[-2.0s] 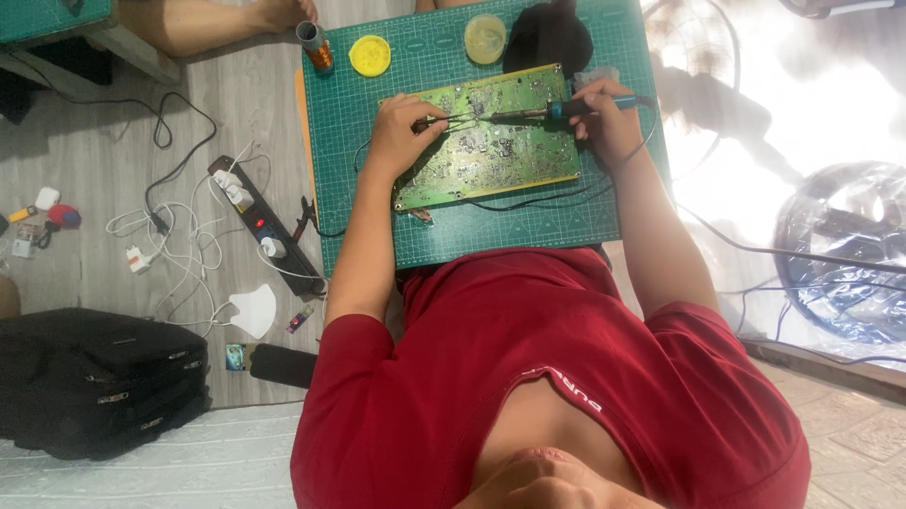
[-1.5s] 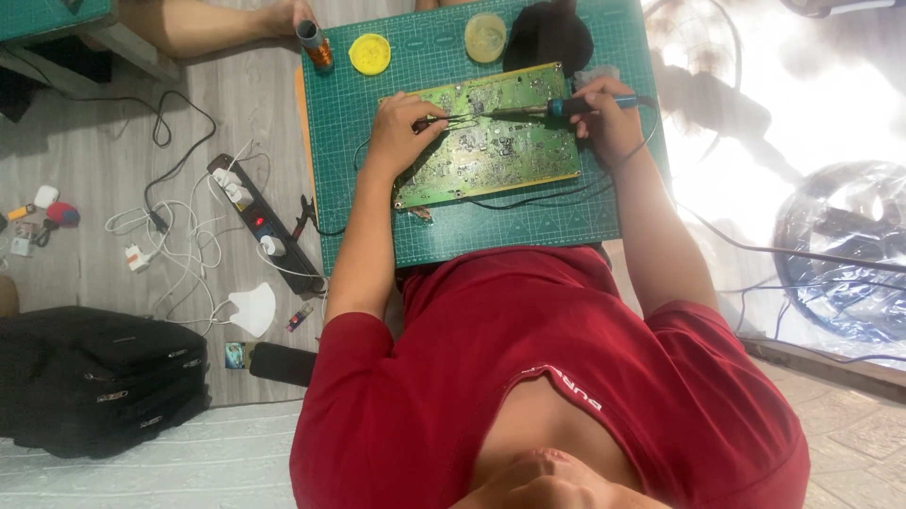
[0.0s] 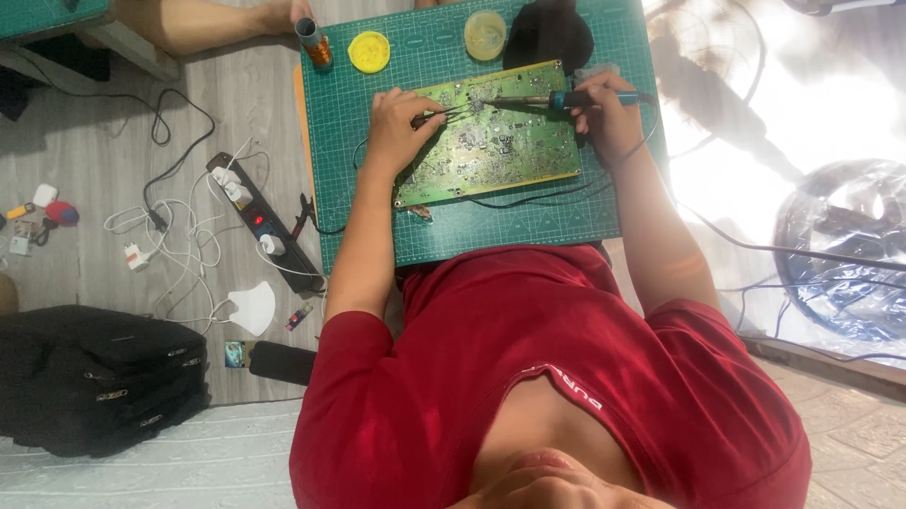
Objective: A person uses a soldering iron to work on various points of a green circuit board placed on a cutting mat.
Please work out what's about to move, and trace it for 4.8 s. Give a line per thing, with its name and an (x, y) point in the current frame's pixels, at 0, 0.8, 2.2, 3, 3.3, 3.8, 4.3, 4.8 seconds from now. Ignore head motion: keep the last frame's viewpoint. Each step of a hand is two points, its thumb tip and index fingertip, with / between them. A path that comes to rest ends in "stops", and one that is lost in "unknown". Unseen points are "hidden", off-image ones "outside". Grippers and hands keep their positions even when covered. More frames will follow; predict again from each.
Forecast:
soldering iron with blue and black handle: (561, 100) (561, 99) (579, 91) (576, 92) (578, 93) stops
right hand: (593, 89)/(583, 93) (593, 89)/(583, 90) (615, 84)/(607, 87) (613, 88)/(604, 90) (617, 88)/(607, 88) (618, 87)/(613, 86) (617, 83)/(611, 85) (623, 80)/(612, 85)

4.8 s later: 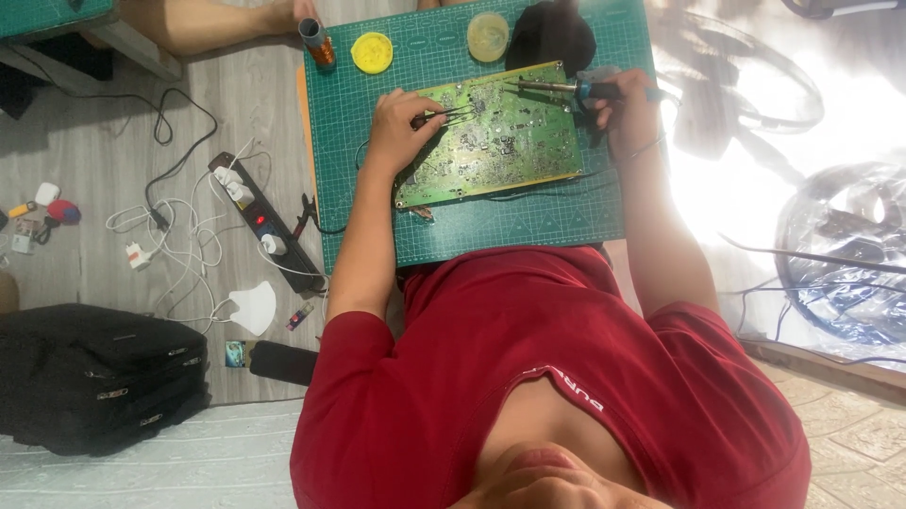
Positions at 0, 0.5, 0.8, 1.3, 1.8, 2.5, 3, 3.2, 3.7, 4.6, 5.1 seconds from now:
soldering iron with blue and black handle: (585, 89) (584, 89) (581, 94) (582, 93) (580, 94) (578, 94) (581, 94) (582, 94) (580, 94) (568, 106) (561, 111)
right hand: (625, 82)/(614, 87) (623, 82)/(615, 86) (618, 88)/(611, 90) (622, 85)/(612, 88) (619, 86)/(611, 88) (617, 88)/(609, 90) (621, 87)/(614, 89) (620, 87)/(612, 89) (614, 94)/(607, 89) (600, 98)/(590, 97) (595, 98)/(586, 105)

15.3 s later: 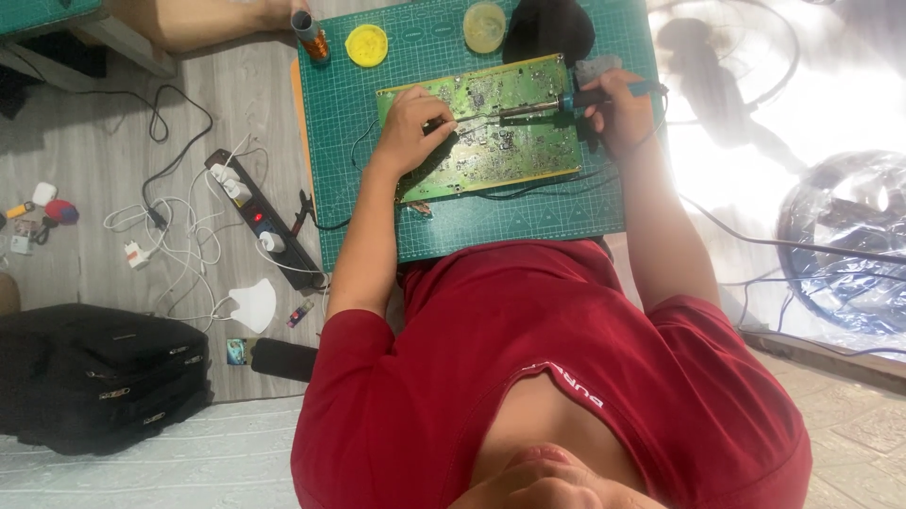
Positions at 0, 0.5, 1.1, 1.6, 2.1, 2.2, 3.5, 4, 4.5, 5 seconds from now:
soldering iron with blue and black handle: (569, 100) (570, 101) (573, 100) (571, 100) (570, 100) (572, 100) (591, 90) (589, 93) stops
right hand: (608, 79)/(592, 88) (612, 78)/(595, 88) (613, 78)/(597, 88) (611, 77)/(595, 90) (612, 78)/(594, 89) (614, 75)/(597, 88) (636, 69)/(628, 75) (637, 68)/(623, 82) (630, 70)/(619, 81) (627, 70)/(616, 85)

